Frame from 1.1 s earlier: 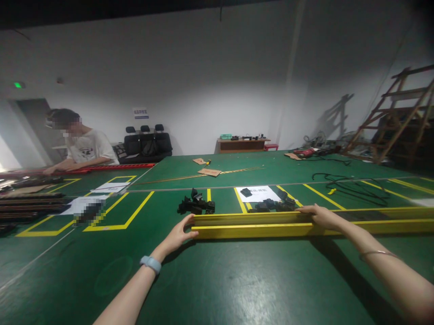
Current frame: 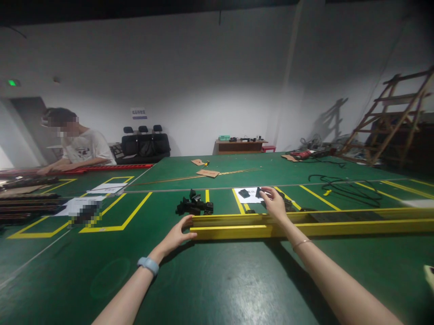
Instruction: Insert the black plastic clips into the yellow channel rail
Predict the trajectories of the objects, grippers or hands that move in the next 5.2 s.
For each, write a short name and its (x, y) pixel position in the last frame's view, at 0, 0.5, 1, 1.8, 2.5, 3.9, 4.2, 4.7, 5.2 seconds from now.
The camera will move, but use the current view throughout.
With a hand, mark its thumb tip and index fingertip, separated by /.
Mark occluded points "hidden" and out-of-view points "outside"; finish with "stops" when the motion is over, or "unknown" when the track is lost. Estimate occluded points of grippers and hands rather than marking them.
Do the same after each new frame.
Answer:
black plastic clip: (259, 192) (238, 209) (206, 233) (177, 215) (187, 222) (187, 221) (188, 222) (188, 221) (206, 222)
left hand: (196, 233)/(195, 215) (198, 234)/(197, 215) (207, 248)/(200, 226) (182, 217)/(177, 206) (185, 222)/(185, 215) (186, 220)/(185, 216) (187, 220)/(187, 216) (187, 220)/(188, 216) (192, 220)/(194, 217)

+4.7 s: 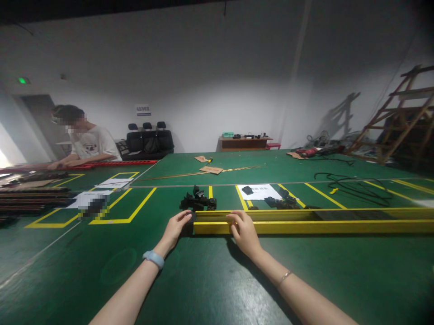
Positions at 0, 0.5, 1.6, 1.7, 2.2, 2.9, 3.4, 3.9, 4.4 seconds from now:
black plastic clip: (192, 216) (209, 217) (241, 217) (242, 215) (253, 212) (304, 212) (312, 213) (311, 213) hidden
left hand: (191, 215)/(191, 211) (196, 216)/(198, 212) (203, 225)/(201, 209) stops
right hand: (235, 224)/(228, 218) (234, 224)/(227, 218) (236, 216)/(239, 220) (239, 215)/(240, 216) (250, 215)/(249, 211) (298, 214)/(298, 209) (307, 213)/(306, 210) (318, 211)/(306, 209) (268, 203)/(267, 200)

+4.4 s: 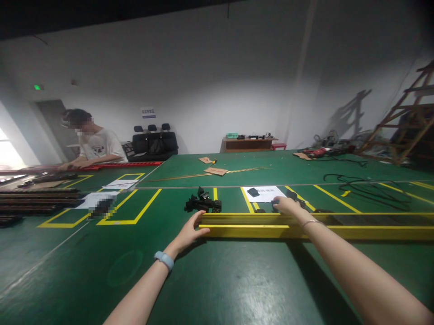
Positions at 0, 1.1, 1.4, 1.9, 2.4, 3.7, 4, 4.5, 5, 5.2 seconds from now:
black plastic clip: (275, 203) (219, 214) (215, 219) (198, 214) (186, 212) (196, 219) (196, 219) (200, 219) (209, 220) (209, 220)
left hand: (209, 229)/(206, 212) (211, 233)/(207, 211) (209, 229)/(208, 212) (202, 221)/(198, 212) (190, 214)/(189, 208) (196, 216)/(196, 222) (197, 215)/(197, 221) (199, 214)/(201, 222) (207, 225)/(200, 210) (211, 230)/(205, 212)
right hand: (275, 206)/(274, 203) (225, 219)/(222, 208) (218, 227)/(219, 214) (215, 226)/(213, 213) (242, 214)/(238, 206) (240, 215)/(237, 211) (240, 216)/(236, 211) (239, 216)/(236, 212) (229, 219)/(227, 213) (210, 229)/(207, 219)

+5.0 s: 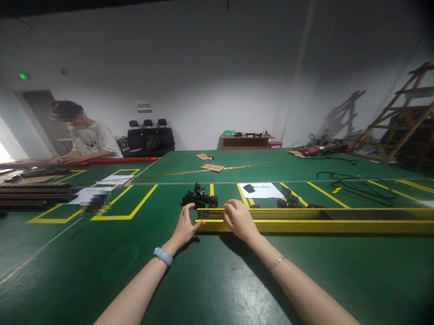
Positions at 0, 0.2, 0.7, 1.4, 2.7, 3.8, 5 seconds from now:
black plastic clip: (205, 215) (205, 215) (233, 214) (264, 211) (312, 212) hidden hidden
black plastic clip: hidden hidden hidden hidden (256, 206) hidden (204, 213)
right hand: (226, 214)/(223, 208) (206, 224)/(203, 214) (228, 219)/(233, 219) (259, 213)/(259, 204) (314, 213)/(307, 209) unknown

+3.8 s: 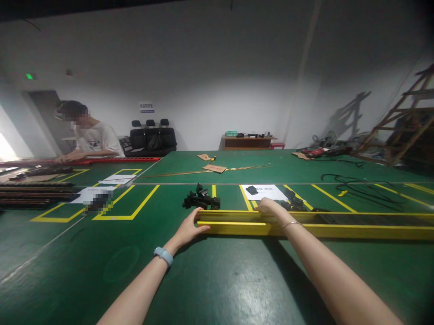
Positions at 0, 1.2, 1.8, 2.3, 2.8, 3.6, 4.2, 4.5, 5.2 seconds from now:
black plastic clip: hidden (207, 215) (194, 218) (194, 218) (194, 218) (204, 217) (214, 217) (244, 216) (295, 213)
left hand: (210, 227)/(206, 210) (202, 216)/(202, 213) (194, 210)/(192, 214) (194, 211)/(192, 214) (194, 211)/(192, 216) (197, 214)/(201, 219) (208, 225)/(204, 206) (208, 224)/(206, 209) (208, 224)/(206, 210)

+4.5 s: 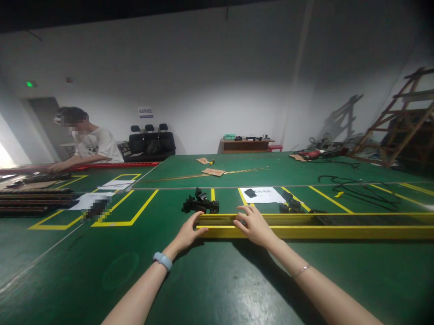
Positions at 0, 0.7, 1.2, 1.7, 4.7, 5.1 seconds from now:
black plastic clip: (241, 219) (291, 215) (312, 215) (319, 219) hidden hidden
black plastic clip: (250, 193) (250, 193) (250, 193) (250, 193) (231, 203) (214, 224)
yellow channel rail: (316, 227) (319, 227) (324, 226) (326, 227) (315, 224) (320, 229)
left hand: (207, 228)/(205, 213) (207, 228)/(205, 213) (207, 228)/(205, 213) (206, 229)/(204, 214) (208, 227)/(205, 210) (210, 240)/(203, 212)
right hand: (236, 221)/(237, 222) (288, 218)/(289, 219) (305, 219)/(304, 212) (316, 219)/(309, 214) (230, 194)/(224, 199) (216, 218)/(217, 214)

